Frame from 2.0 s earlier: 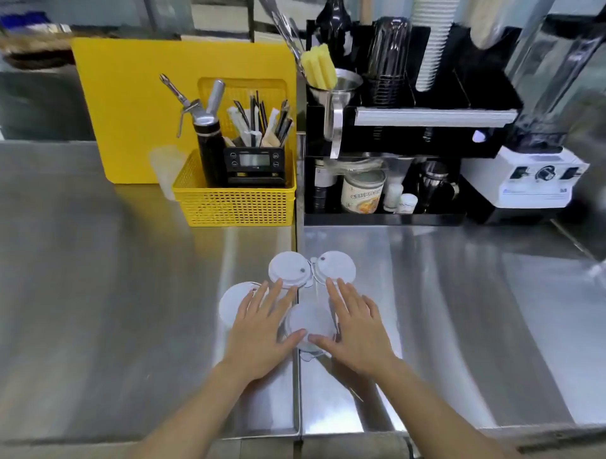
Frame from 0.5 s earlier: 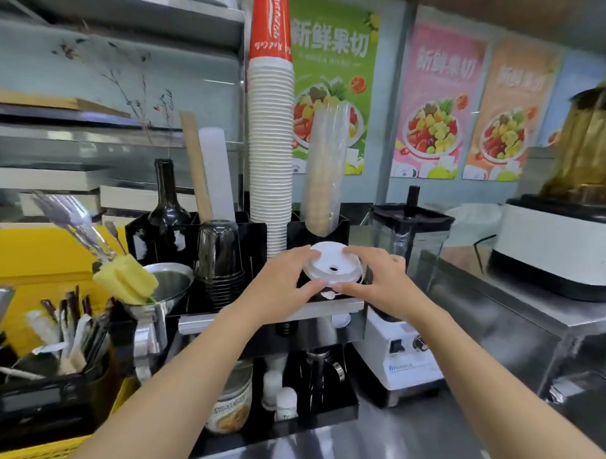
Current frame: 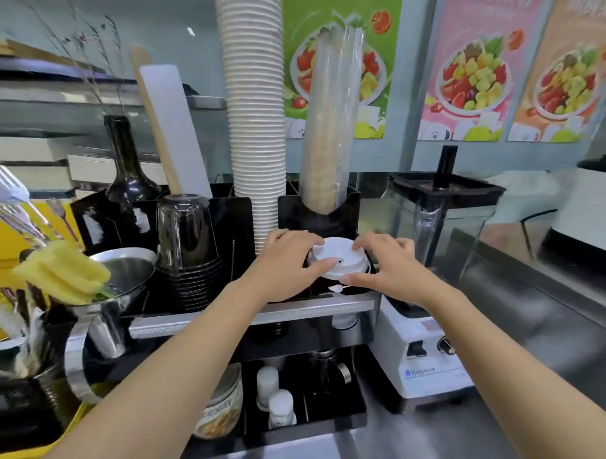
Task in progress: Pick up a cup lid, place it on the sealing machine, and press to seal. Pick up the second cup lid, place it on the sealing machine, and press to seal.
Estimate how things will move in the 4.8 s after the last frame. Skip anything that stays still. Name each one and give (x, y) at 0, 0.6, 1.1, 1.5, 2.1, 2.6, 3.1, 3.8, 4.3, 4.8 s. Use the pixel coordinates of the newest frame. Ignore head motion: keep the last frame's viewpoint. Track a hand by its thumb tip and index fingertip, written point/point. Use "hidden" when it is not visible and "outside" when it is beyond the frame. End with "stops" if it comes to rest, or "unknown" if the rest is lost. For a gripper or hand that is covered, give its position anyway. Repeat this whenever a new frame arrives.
white plastic cup lid stack: (338, 258) (331, 295) hidden hidden hidden hidden hidden hidden hidden hidden
white plastic cup lid stack: outside outside outside outside outside outside (301, 297) (338, 270) (331, 298) hidden
left hand: (335, 254)/(326, 241) (334, 273)/(325, 248) (234, 365)/(228, 292) outside outside outside (293, 335)/(283, 286) (335, 269)/(329, 256) (337, 300)/(329, 261) (136, 442)/(147, 356)
right hand: (339, 276)/(350, 247) (347, 288)/(348, 252) (263, 372)/(286, 267) outside outside outside (295, 339)/(316, 283) (337, 287)/(353, 262) (336, 294)/(344, 253) (170, 448)/(190, 346)

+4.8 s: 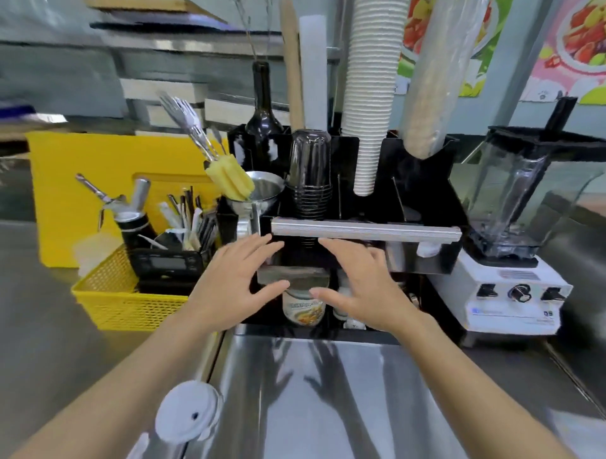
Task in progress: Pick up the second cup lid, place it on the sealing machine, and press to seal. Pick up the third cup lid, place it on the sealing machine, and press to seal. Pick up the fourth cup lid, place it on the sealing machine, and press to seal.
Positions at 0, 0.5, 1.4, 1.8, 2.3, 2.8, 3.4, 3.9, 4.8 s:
white plastic cup lid stack: (187, 412) (187, 412) (200, 396) (245, 283) (407, 198) (421, 206) (414, 223) hidden hidden
left hand: (289, 282)/(287, 238) (173, 396)/(171, 346) (175, 425)/(175, 380) (220, 311)/(214, 261) (401, 212)/(393, 181) (418, 216)/(411, 195) (422, 219)/(417, 197) (345, 232)/(342, 187) outside/(71, 401)
right hand: (310, 289)/(316, 236) (184, 407)/(200, 345) (182, 421)/(194, 369) (227, 306)/(238, 258) (407, 208)/(416, 178) (423, 211)/(430, 194) (427, 218)/(427, 200) (362, 234)/(376, 168) outside/(107, 398)

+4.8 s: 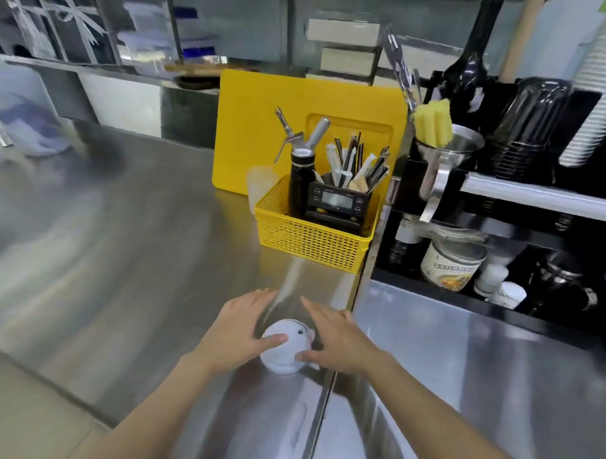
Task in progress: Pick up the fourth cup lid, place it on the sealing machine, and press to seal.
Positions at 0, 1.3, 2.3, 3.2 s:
white plastic cup lid stack: (287, 345) outside outside outside
left hand: (289, 335)/(280, 286) (605, 209)/outside outside outside
right hand: (294, 354)/(300, 293) outside outside outside

